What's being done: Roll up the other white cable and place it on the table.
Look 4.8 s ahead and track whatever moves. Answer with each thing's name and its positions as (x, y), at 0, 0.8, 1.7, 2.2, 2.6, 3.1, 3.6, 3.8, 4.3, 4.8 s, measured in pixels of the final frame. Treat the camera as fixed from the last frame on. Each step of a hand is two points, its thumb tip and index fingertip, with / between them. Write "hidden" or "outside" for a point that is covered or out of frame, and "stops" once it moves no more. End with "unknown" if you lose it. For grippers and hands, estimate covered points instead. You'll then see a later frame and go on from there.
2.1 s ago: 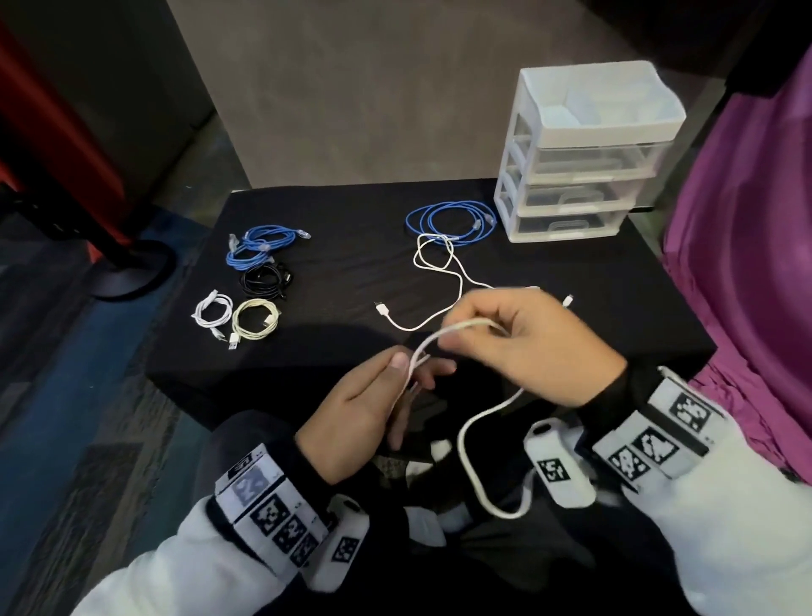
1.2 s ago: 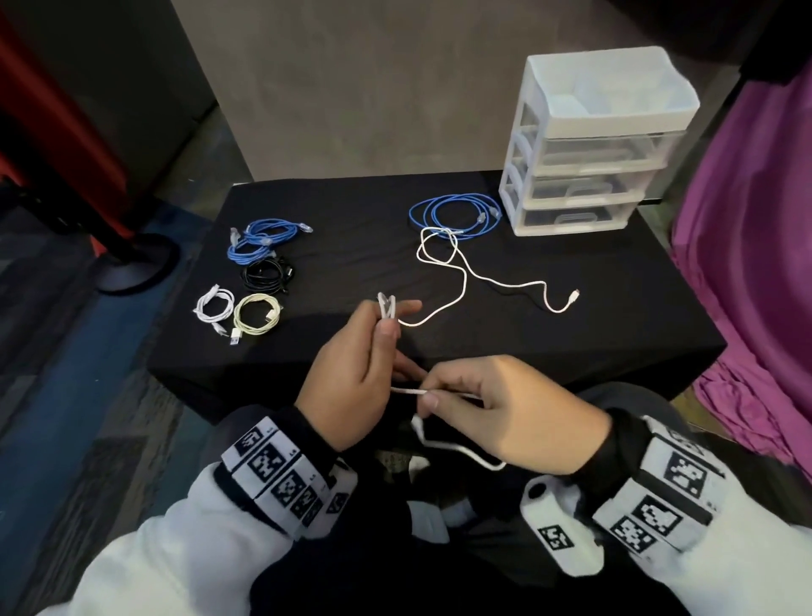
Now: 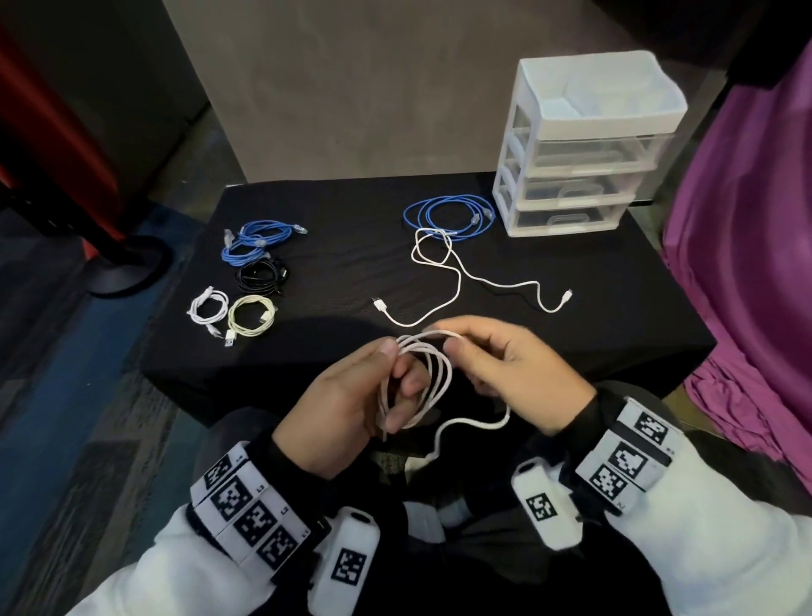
thick white USB cable: (425, 377) (385, 345) (431, 363) (396, 337) (358, 319) (385, 323) (404, 328) (403, 329) (400, 335) (396, 345)
left hand: (397, 345)/(398, 376) (349, 313)/(367, 339) (405, 345)/(427, 364) (370, 316)/(385, 340) (325, 285)/(347, 306) (349, 292)/(373, 309) (372, 298)/(395, 317) (369, 302)/(392, 319) (372, 306)/(397, 323) (365, 316)/(391, 334)
right hand: (448, 340)/(430, 334) (462, 376)/(462, 383) (441, 322)/(420, 341) (421, 373)/(420, 356) (470, 366)/(472, 370) (435, 373)/(436, 377) (465, 323)/(463, 328) (465, 327)/(469, 335) (443, 338)/(443, 347) (419, 369)/(407, 369)

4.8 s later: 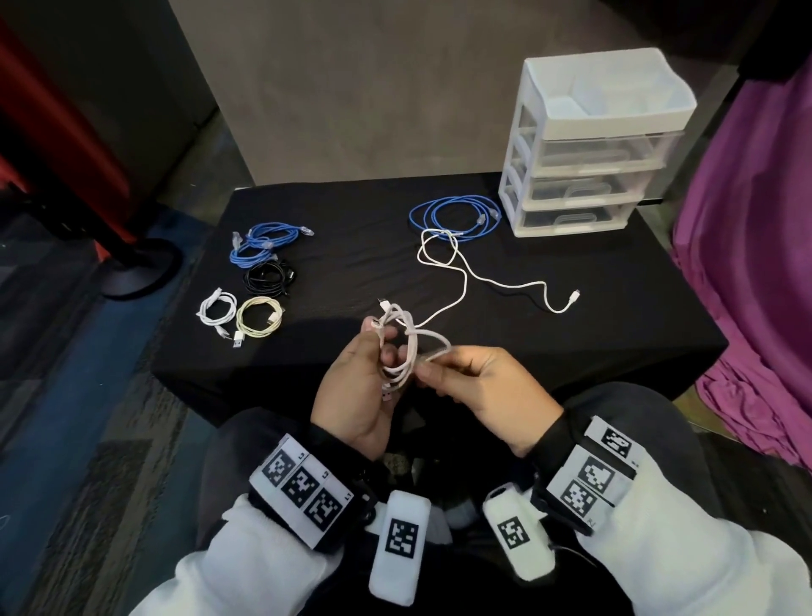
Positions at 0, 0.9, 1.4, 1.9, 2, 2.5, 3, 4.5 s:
thick white USB cable: (401, 345) (433, 391) (417, 356) (408, 382) (417, 381) (427, 380) (436, 372) (416, 355)
left hand: (370, 317)/(396, 335) (425, 341)/(422, 379) (392, 322)/(416, 345) (387, 337)/(413, 351) (392, 339)/(419, 354) (395, 359)/(424, 368) (404, 371)/(409, 388) (403, 337)/(410, 333)
right hand: (424, 370)/(412, 370) (475, 263)/(483, 266) (433, 332)/(435, 350) (417, 369)/(417, 338) (417, 372)/(412, 333) (437, 361)/(417, 356) (443, 347)/(416, 338) (438, 350)/(433, 312)

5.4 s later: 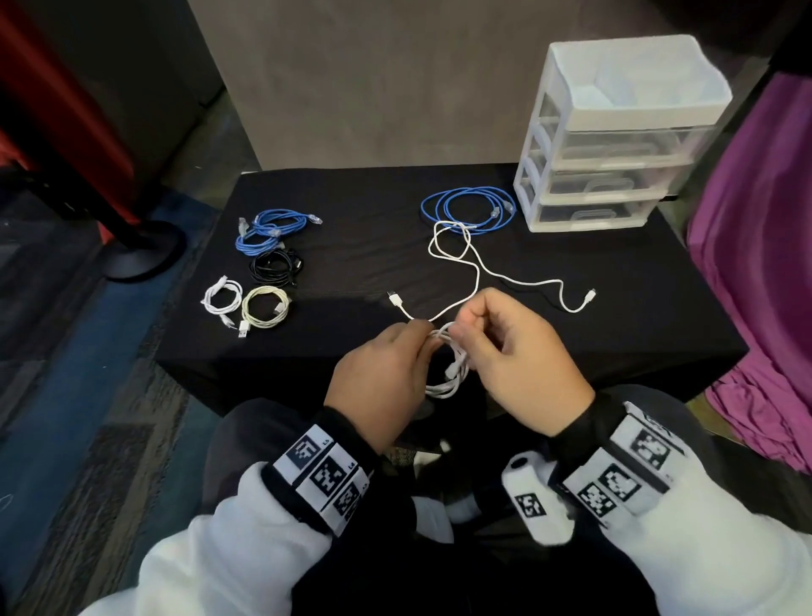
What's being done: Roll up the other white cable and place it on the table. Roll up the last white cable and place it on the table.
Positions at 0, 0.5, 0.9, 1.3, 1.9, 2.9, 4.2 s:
thick white USB cable: (444, 362) (429, 346) (412, 338) (398, 327) (280, 285) (295, 277) (295, 277)
thin white USB cable: (477, 264) (477, 264) (477, 264) (477, 264) (477, 264) (471, 274) (454, 311)
left hand: (438, 339)/(430, 340) (414, 325)/(426, 333) (406, 318)/(419, 327) (400, 329)/(395, 320) (284, 279)/(273, 287) (399, 296)/(409, 290) (414, 263)/(434, 294)
right hand: (453, 326)/(465, 336) (455, 325)/(443, 316) (430, 334)/(431, 320) (423, 319)/(422, 299) (433, 311)/(437, 295) (440, 326)/(433, 325) (435, 278)/(429, 272)

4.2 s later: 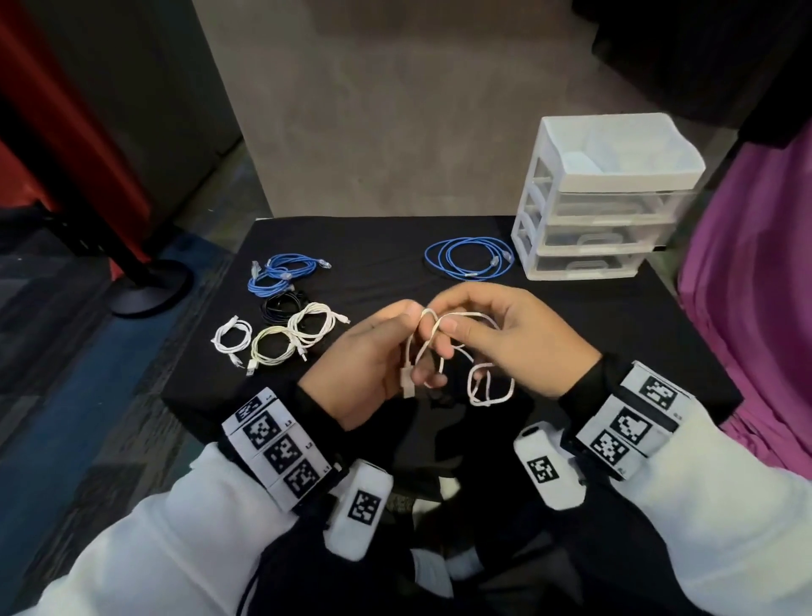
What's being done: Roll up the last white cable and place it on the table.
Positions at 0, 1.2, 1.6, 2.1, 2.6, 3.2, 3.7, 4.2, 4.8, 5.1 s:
thin white USB cable: (459, 356) (452, 371) (442, 369) (405, 331) (428, 380) (409, 350) (389, 332) (425, 371) (420, 368) (436, 368)
left hand: (424, 311)/(442, 340) (419, 328)/(427, 362) (411, 329)/(417, 347) (355, 286)/(368, 299) (408, 337)/(414, 368) (386, 325)/(390, 352) (359, 292)/(379, 309) (417, 341)/(424, 368) (396, 337)/(401, 354) (414, 336)/(422, 351)
right hand: (443, 324)/(437, 319) (439, 333)/(434, 339) (436, 337)/(423, 337) (421, 403)/(427, 409) (414, 386)/(424, 405) (472, 326)/(473, 334) (421, 377)/(431, 395) (433, 372)/(442, 379) (466, 351)/(462, 355) (463, 339)/(453, 345)

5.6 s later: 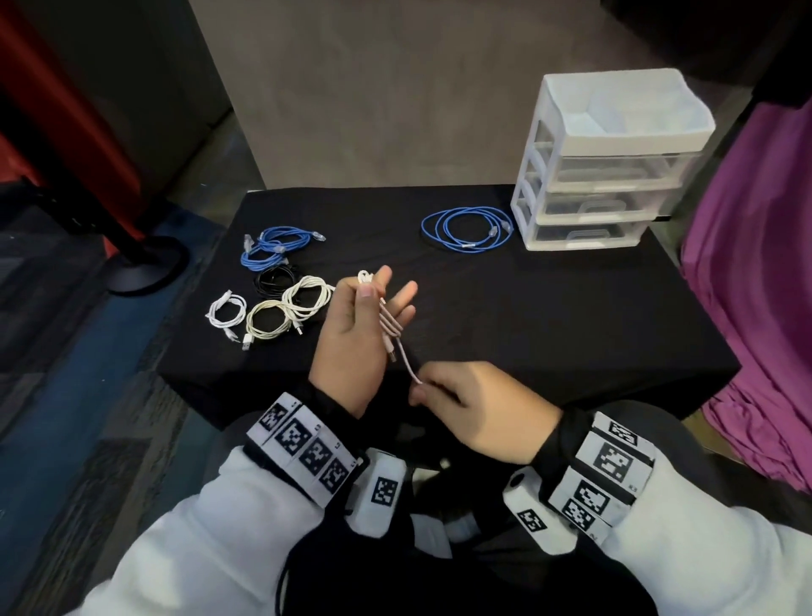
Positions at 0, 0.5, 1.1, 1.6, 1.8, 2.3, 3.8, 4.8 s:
thin white USB cable: (386, 318) (444, 357) (439, 339) (441, 345) (429, 340) (440, 342) (427, 328) (327, 292)
left hand: (368, 285)/(386, 294) (432, 336)/(450, 363) (424, 321)/(438, 346) (417, 319)/(435, 336) (402, 312)/(418, 332) (413, 314)/(429, 336) (410, 298)/(416, 314) (305, 282)/(311, 290)
right hand: (419, 386)/(420, 405) (444, 331)/(446, 329) (452, 337)/(428, 314) (421, 341)/(423, 319) (433, 335)/(433, 305) (433, 353)/(435, 318) (455, 342)/(442, 318) (437, 338)/(437, 325)

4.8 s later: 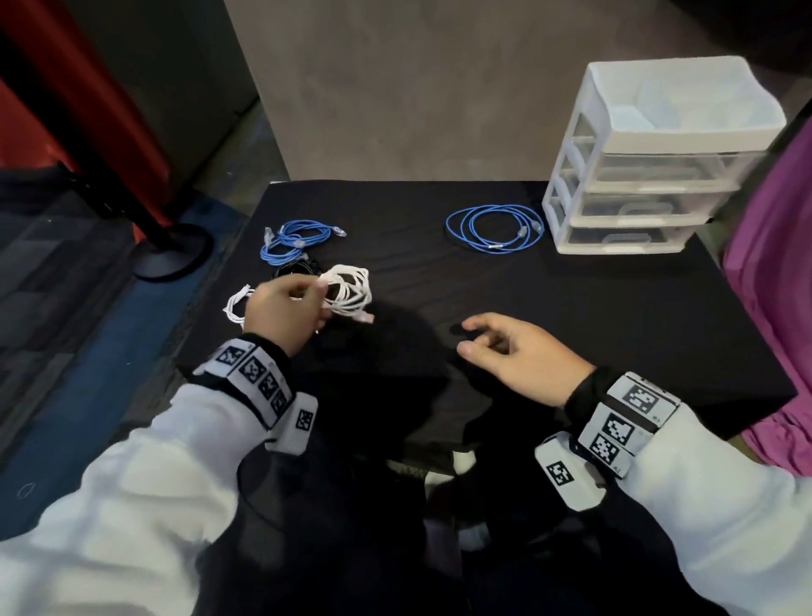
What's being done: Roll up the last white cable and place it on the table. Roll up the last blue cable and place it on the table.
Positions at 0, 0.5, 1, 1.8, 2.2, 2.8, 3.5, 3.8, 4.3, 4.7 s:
thin white USB cable: (345, 292) (332, 305) stops
blue ethernet cable: (495, 227) (495, 227) (491, 244) (478, 380) (491, 391) (471, 382) (494, 449) (516, 459) (498, 438) (499, 446)
left hand: (323, 281)/(329, 290) (318, 293)/(313, 296) (349, 302)/(356, 299) (436, 305)/(438, 270) (457, 313)/(464, 327) (450, 291)/(486, 296) (479, 318)/(510, 403) (472, 305)/(496, 364) (450, 309)/(471, 279) (459, 320)/(478, 291)
right hand: (458, 347)/(460, 332) (483, 250)/(497, 229) (484, 273)/(486, 282) (552, 274)/(535, 274) (574, 241)/(555, 241) (482, 327)/(493, 330) (522, 317)/(519, 325) (529, 318)/(527, 335) (519, 324)/(517, 326) (475, 374)/(482, 380)

